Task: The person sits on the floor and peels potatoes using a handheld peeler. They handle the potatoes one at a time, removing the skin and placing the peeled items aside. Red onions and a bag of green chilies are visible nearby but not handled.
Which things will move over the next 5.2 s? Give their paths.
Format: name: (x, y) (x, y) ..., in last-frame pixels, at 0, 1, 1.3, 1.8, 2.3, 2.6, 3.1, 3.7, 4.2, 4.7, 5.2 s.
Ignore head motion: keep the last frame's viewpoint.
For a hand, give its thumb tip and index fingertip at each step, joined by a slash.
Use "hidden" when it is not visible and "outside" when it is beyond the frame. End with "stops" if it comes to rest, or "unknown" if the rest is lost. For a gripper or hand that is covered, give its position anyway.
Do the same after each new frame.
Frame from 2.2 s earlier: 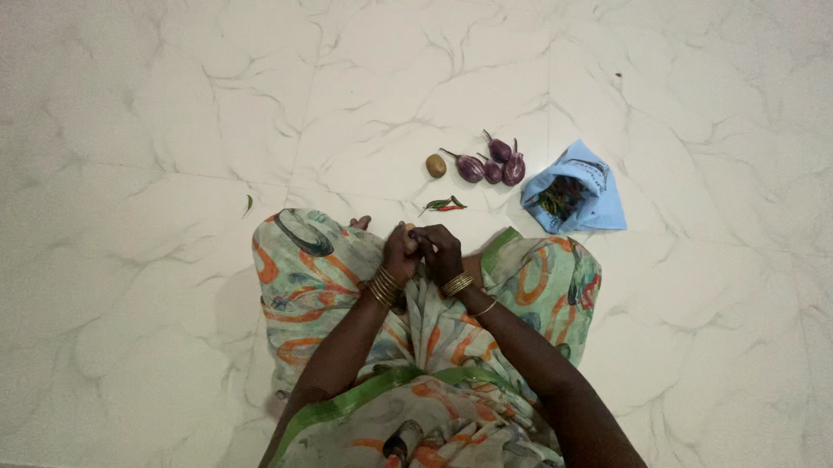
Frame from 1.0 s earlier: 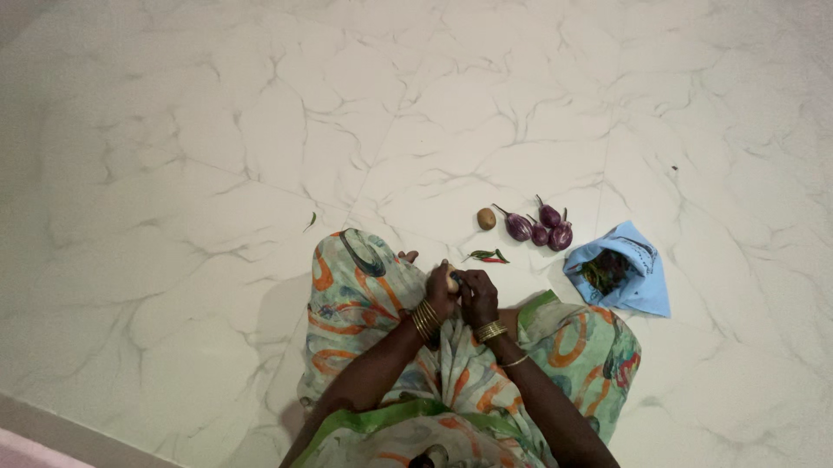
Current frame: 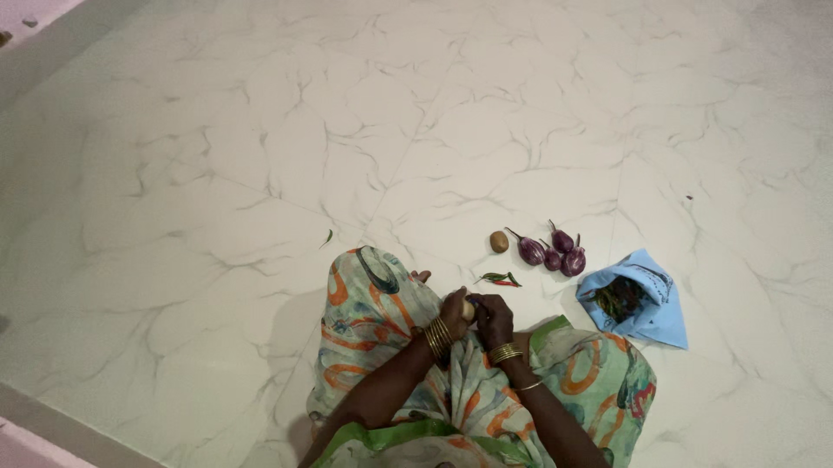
small partly peeled potato: (467, 308) (469, 304) (464, 306) (463, 298) (466, 298) (463, 294) (467, 296) (464, 291) (468, 298) (464, 295) (470, 305)

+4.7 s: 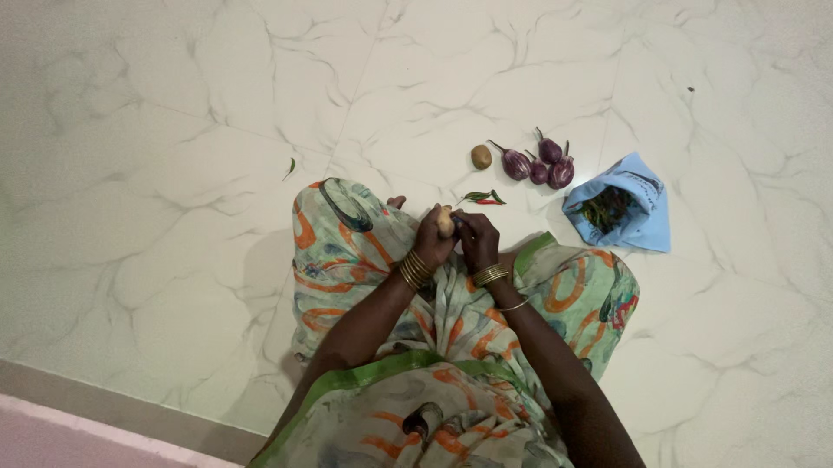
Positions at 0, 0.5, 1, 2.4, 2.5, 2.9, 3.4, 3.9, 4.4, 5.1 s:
left hand: (437, 206)/(448, 209) (445, 212)/(455, 215) (444, 212)/(462, 220) (437, 211)/(453, 216) (440, 210)/(452, 218) (431, 203)/(448, 208) (438, 200)/(448, 204) (442, 211)/(455, 216) (437, 207)/(446, 213) (445, 214)/(454, 222)
right hand: (461, 223)/(458, 212) (465, 221)/(463, 211) (460, 230)/(456, 215) (457, 232)/(453, 220) (456, 232)/(450, 221) (455, 233)/(447, 222) (461, 218)/(455, 205) (457, 226)/(450, 213) (448, 237)/(443, 223) (457, 229)/(451, 218)

